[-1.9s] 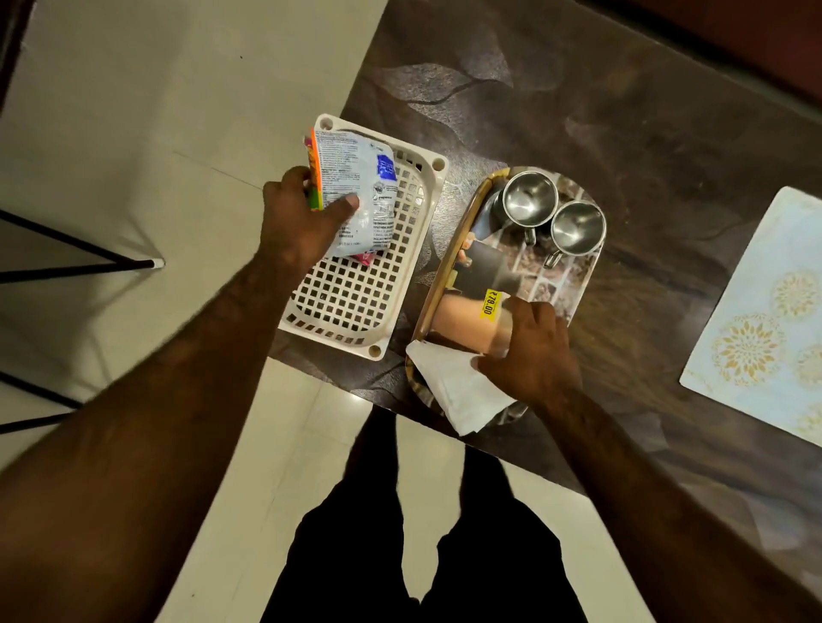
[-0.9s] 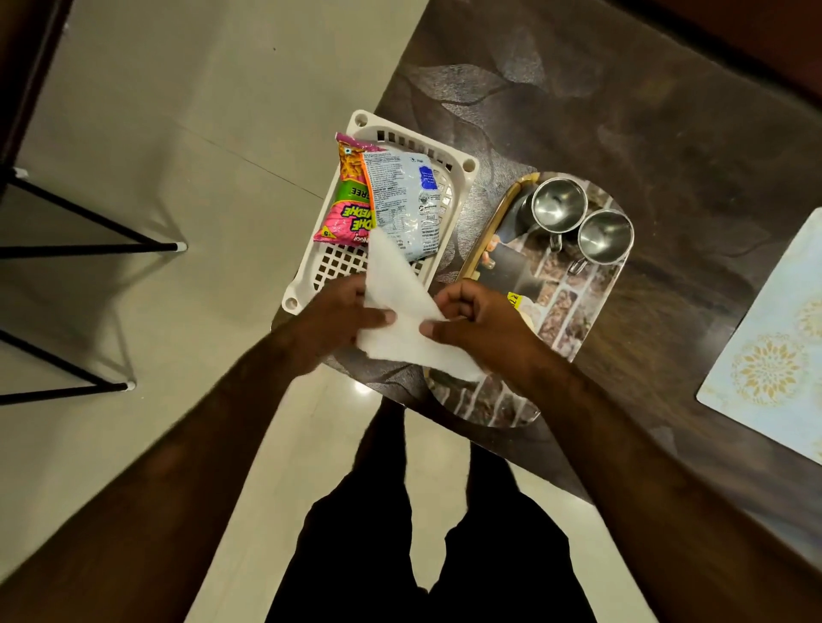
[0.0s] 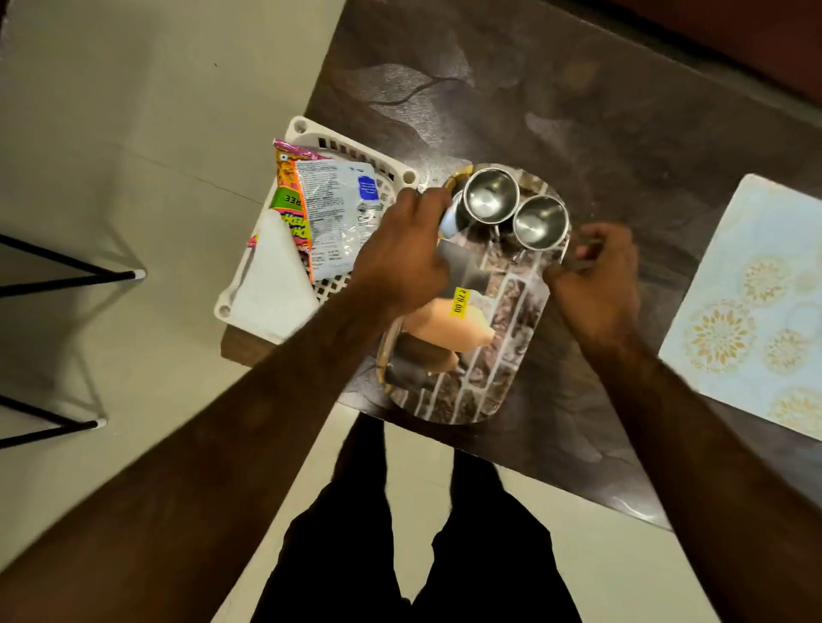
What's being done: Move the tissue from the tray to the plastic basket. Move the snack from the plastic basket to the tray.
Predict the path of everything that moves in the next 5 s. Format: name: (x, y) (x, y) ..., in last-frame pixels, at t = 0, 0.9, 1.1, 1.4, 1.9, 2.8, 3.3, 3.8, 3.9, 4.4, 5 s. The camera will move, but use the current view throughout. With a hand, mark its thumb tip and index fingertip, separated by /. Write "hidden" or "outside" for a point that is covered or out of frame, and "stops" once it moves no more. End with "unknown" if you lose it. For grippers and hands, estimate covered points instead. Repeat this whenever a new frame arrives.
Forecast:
orange Kurkure snack packet: (339, 216) (339, 216) (339, 216) (339, 216) (339, 216) (334, 218) (352, 229) (375, 272) (384, 269) (411, 303) (437, 287)
left hand: (439, 256)/(452, 194) (488, 237)/(505, 163) (490, 237)/(508, 162) (490, 240)/(505, 159) (487, 258)/(490, 147) (299, 229)/(281, 203) (318, 246)/(332, 227) (370, 234)/(362, 217) (370, 238)/(354, 215) (382, 231)/(387, 241) (374, 224)/(378, 251)
right hand: (545, 262)/(577, 227) (519, 240)/(554, 186) (517, 242)/(553, 186) (517, 241)/(552, 184) (513, 247)/(580, 175) (353, 255)/(374, 208) (373, 257)/(372, 225) (422, 262)/(416, 230) (445, 241)/(434, 230) (445, 284)/(441, 268) (479, 259)/(482, 246)

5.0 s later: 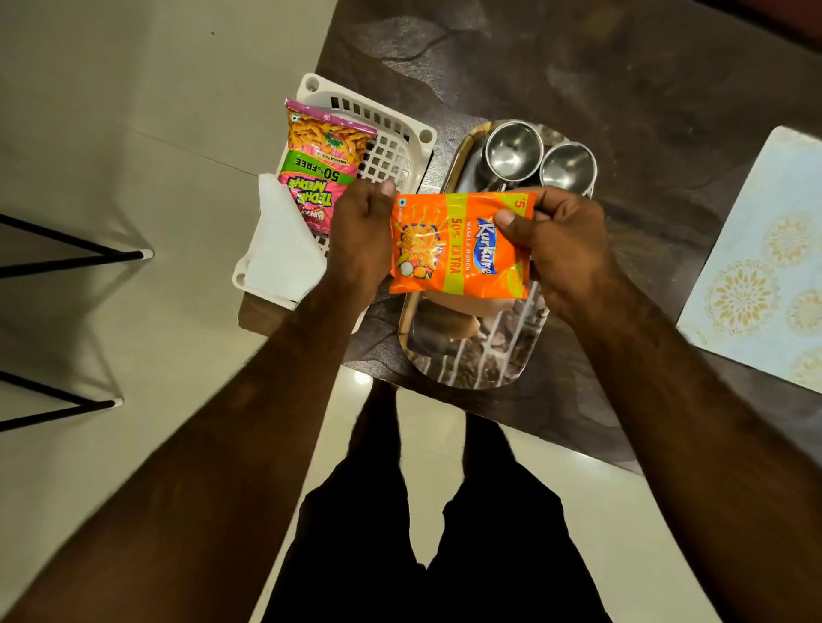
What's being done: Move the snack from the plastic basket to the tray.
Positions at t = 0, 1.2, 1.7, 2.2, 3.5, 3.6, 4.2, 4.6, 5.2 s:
orange Kurkure snack packet: (461, 244) (466, 277) (481, 245) (478, 249) (465, 257) (465, 257) (465, 257) (482, 233) (464, 242)
pink Tedhe Medhe snack packet: (321, 167) (321, 167) (321, 167) (321, 167) (346, 140) (361, 137) (537, 302) (559, 276) (545, 271)
left hand: (394, 182)/(398, 212) (450, 210)/(463, 199) (462, 260)/(476, 223) (458, 284)/(472, 235) (320, 153)/(311, 137) (343, 157)/(324, 131) (534, 309)/(514, 287) (497, 290)/(507, 251) (512, 297)/(527, 251)
right hand: (501, 217)/(503, 205) (468, 322)/(474, 308) (485, 289)/(507, 262) (487, 294)/(506, 269) (333, 145)/(349, 135) (354, 146)/(367, 133) (536, 300)/(530, 286) (556, 277)/(562, 264) (537, 267)/(563, 253)

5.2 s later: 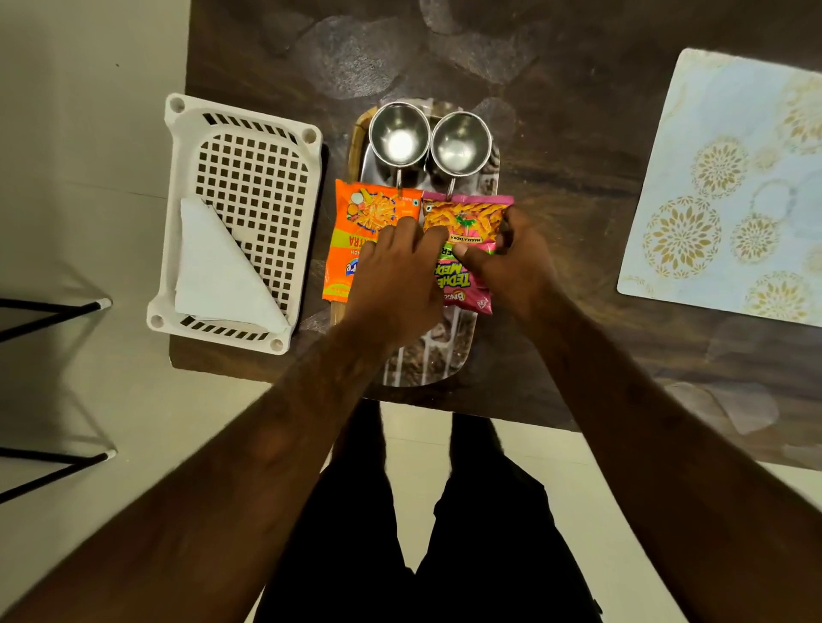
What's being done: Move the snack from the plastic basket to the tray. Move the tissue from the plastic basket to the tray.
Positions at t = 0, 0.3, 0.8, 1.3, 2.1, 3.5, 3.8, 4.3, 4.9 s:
orange Kurkure snack packet: (369, 239) (379, 246) (384, 250) (381, 237) stops
folded white tissue: (221, 275) (221, 275) (221, 275) (221, 275) (218, 270) (399, 337) stops
white plastic basket: (238, 224) (238, 224) (238, 224) (238, 224) (238, 224) (238, 224) (238, 224) (235, 224) (240, 241)
left hand: (430, 286)/(438, 235) (366, 258)/(348, 206) (364, 261)/(345, 211) (358, 243)/(329, 205) (205, 294)/(183, 266) (390, 358)/(375, 357) (394, 356)/(374, 355) (228, 325)/(239, 327) (232, 348)/(227, 345)
right hand: (454, 249)/(482, 229) (461, 247)/(492, 221) (458, 252)/(480, 231) (481, 236)/(499, 225) (213, 276)/(247, 242) (432, 329)/(423, 310) (441, 329)/(428, 306) (429, 326)/(412, 304) (420, 320)/(404, 301)

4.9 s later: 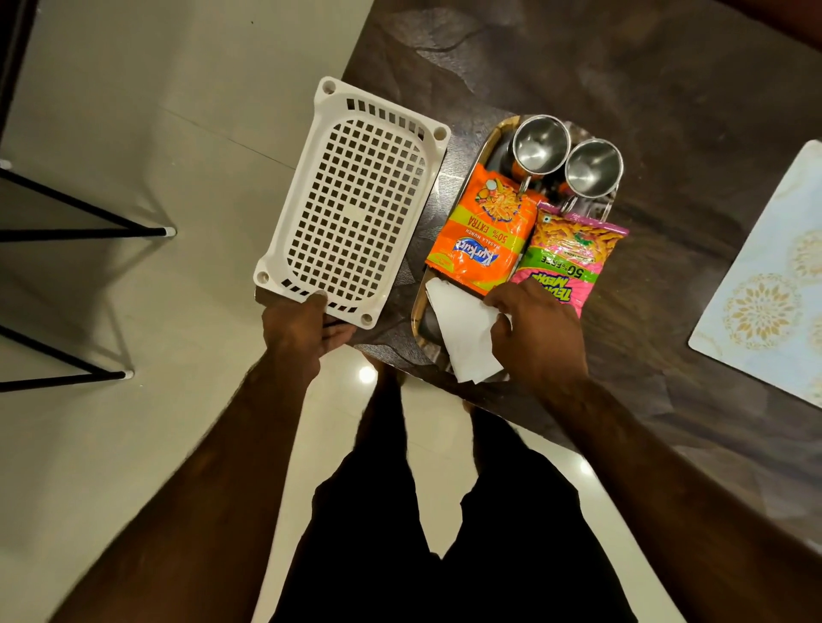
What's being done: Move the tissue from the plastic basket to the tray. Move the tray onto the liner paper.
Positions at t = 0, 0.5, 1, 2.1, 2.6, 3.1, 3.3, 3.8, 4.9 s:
orange Kurkure snack packet: (484, 231) (484, 231) (484, 231) (504, 230) (616, 258) outside outside outside outside
pink Tedhe Medhe snack packet: (565, 262) (565, 262) (565, 262) (569, 290) (629, 362) (776, 402) outside outside outside
folded white tissue: (470, 330) (486, 334) (486, 334) (472, 334) (498, 339) (660, 307) (740, 325) outside (814, 292)
oval printed serving tray: (514, 249) (514, 249) (515, 246) (528, 257) (600, 309) (768, 331) outside outside outside
small steel cup: (541, 145) (541, 145) (541, 145) (589, 161) (766, 242) outside outside outside outside
small steel cup: (593, 168) (593, 168) (593, 168) (633, 204) (776, 318) outside outside outside outside
white plastic basket: (353, 203) (348, 223) stops
left hand: (322, 297)/(314, 294) (419, 358)/(411, 364) (443, 344)/(453, 340) (421, 319)/(428, 324) (448, 286)/(450, 293) (642, 209)/(652, 251) (739, 237)/(737, 272) outside outside/(790, 244)
right hand: (506, 319)/(493, 298) (618, 209)/(601, 190) (541, 98)/(540, 122) (605, 123)/(589, 145) (820, 199)/(793, 237) outside outside outside outside

